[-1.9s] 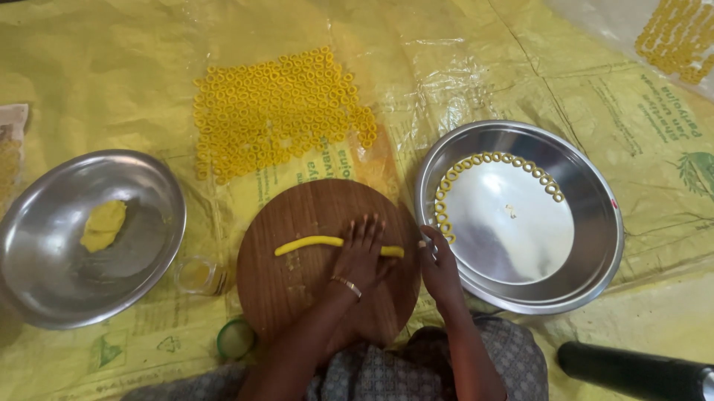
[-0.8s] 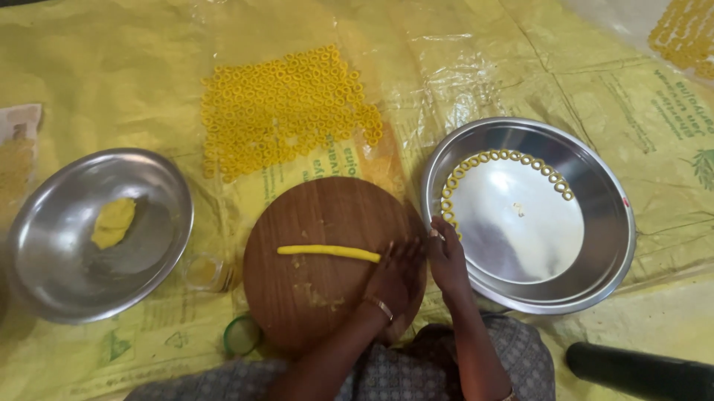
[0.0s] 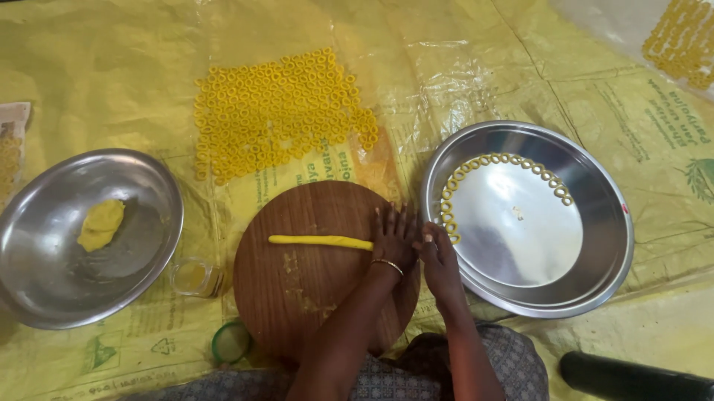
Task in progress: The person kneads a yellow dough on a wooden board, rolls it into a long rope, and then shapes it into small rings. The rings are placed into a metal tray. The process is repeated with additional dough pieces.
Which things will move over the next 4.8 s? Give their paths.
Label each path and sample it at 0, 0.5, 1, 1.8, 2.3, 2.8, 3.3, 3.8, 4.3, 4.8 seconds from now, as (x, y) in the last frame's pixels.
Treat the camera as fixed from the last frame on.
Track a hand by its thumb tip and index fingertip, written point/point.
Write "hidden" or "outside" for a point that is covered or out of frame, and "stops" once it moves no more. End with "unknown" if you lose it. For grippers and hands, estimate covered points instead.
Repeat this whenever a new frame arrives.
yellow dough rope: (340, 242) (330, 276) (337, 244) (329, 276) (335, 232) (327, 287) (346, 250) (338, 283) (343, 272) (345, 265)
left hand: (420, 245)/(416, 213) (377, 329)/(374, 291) (392, 256)/(390, 220) (353, 308)/(345, 267) (379, 212)/(361, 184) (352, 327)/(334, 284) (349, 223)/(336, 196) (344, 298)/(325, 259) (327, 256)/(302, 222) (336, 256)/(309, 223)
right hand: (427, 238)/(425, 225) (421, 245)/(420, 235) (413, 234)/(414, 221) (377, 289)/(375, 263) (382, 267)/(389, 236) (389, 296)/(387, 258) (384, 282)/(390, 247) (382, 287)/(388, 248) (376, 285)/(387, 242) (378, 275)/(378, 239)

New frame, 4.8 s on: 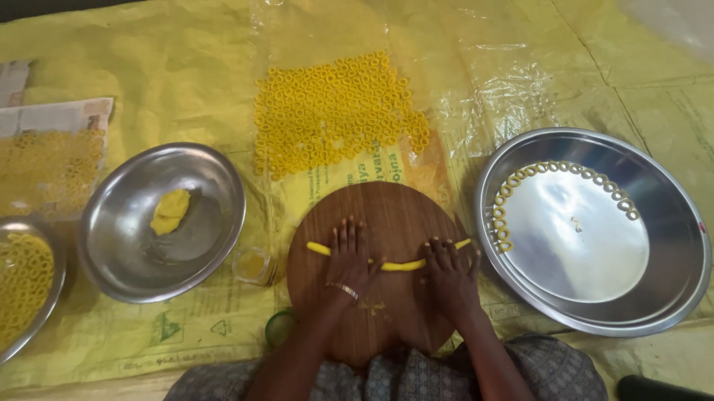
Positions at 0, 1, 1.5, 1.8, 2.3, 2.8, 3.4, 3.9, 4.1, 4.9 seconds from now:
yellow dough rope: (393, 266) (392, 253) (384, 285) (387, 278) (392, 257) (385, 275) (401, 228) (390, 264) (392, 271) (401, 252)
left hand: (384, 257)/(359, 223) (370, 201)/(348, 176) (338, 304)/(316, 267) (344, 278)/(317, 241) (368, 213)/(340, 188) (349, 302)/(327, 261) (388, 212)/(362, 184) (375, 306)/(361, 266) (376, 305)/(360, 269) (405, 258)/(398, 224)
right hand: (425, 279)/(427, 243) (439, 275)/(441, 256) (437, 290)/(443, 261) (437, 283)/(442, 260) (432, 282)/(444, 256) (432, 282)/(444, 253) (428, 272)/(440, 253) (434, 284)/(441, 257) (434, 284)/(443, 258) (434, 274)/(442, 256)

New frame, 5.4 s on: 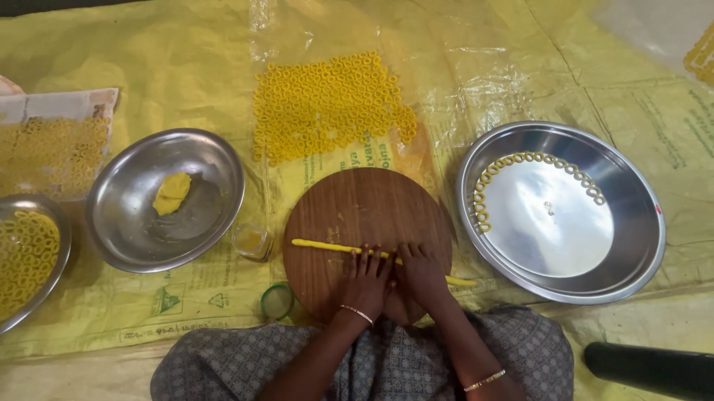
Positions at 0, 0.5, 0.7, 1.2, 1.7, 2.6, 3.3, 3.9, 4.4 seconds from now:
yellow dough rope: (374, 253) (341, 244) (354, 254) (371, 259) (357, 255) (388, 233) (382, 232) (383, 240) (384, 242)
yellow dough rope: hidden (465, 239) (466, 220) (374, 165) (349, 196) stops
left hand: (393, 280)/(391, 251) (389, 271)/(390, 256) (401, 268)/(404, 253) (342, 255)/(341, 246) (326, 246)/(329, 232) (320, 227)/(318, 215) (314, 224)/(314, 217) (318, 224)/(316, 217) (320, 228)/(317, 219)
right hand: (398, 268)/(401, 248) (457, 238)/(456, 227) (472, 219)/(474, 210) (385, 161)/(397, 151) (391, 261)/(392, 241) (338, 238)/(342, 207) (329, 240)/(334, 210) (331, 255)/(333, 226) (333, 256)/(336, 227)

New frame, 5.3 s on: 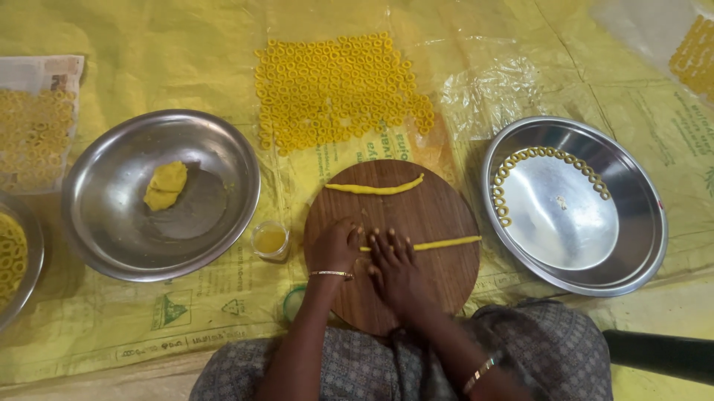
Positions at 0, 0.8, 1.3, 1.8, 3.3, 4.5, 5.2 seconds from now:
yellow dough rope: (422, 246) (425, 256) (429, 256) (429, 256) (428, 247) (434, 258) (427, 255)
left hand: (357, 229)/(354, 224) (355, 236)/(352, 230) (354, 236)/(351, 231) (357, 235)/(354, 230) (358, 238)/(351, 242) (369, 250)/(367, 237) (381, 258)/(378, 246)
right hand: (372, 268)/(374, 237) (378, 286)/(383, 251) (381, 282)/(387, 249) (384, 281)/(390, 248) (395, 264)/(403, 233) (404, 283)/(411, 252) (448, 264)/(450, 247)

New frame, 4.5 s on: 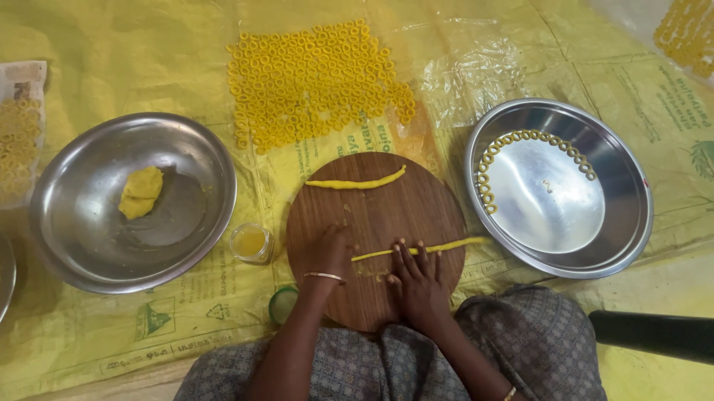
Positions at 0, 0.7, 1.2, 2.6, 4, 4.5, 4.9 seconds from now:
yellow dough rope: (419, 250) (413, 247) (390, 233) (397, 229) (404, 232) (409, 229) (413, 227)
left hand: (354, 245)/(351, 232) (367, 253)/(363, 241) (323, 236)/(325, 233) (310, 210)/(308, 203) (309, 235)/(327, 247) (371, 240)/(375, 242) (377, 234)/(376, 232)
right hand: (390, 276)/(396, 245) (435, 254)/(436, 237) (411, 236)/(398, 222) (309, 281)/(310, 240) (341, 243)/(342, 236) (406, 267)/(401, 263) (396, 250)/(387, 245)

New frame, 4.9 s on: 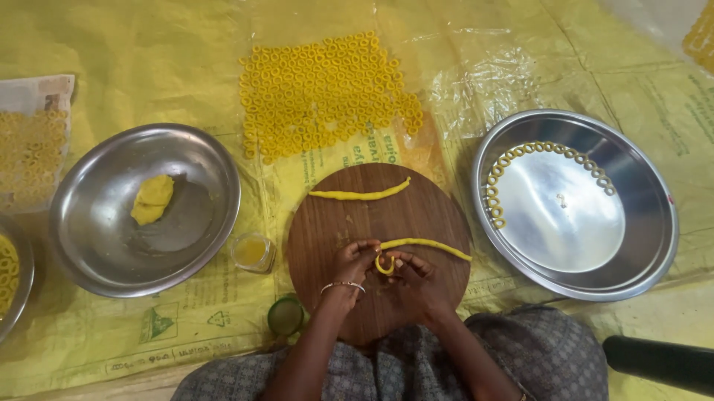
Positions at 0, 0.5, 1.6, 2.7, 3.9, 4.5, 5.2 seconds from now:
small yellow dough ring: hidden hidden (380, 258) (351, 254) (378, 259) (384, 262) (387, 262)
left hand: (378, 248)/(378, 245) (382, 249)/(383, 251) (375, 265)/(374, 247) (345, 251)/(350, 245) (376, 252)/(378, 248) (382, 257)/(382, 252) (383, 255)/(384, 255)
right hand: (397, 264)/(389, 259) (394, 265)/(390, 260) (390, 276)/(383, 256) (383, 270)/(385, 264) (393, 258)/(386, 251) (392, 263)/(387, 257) (398, 259)/(393, 250)

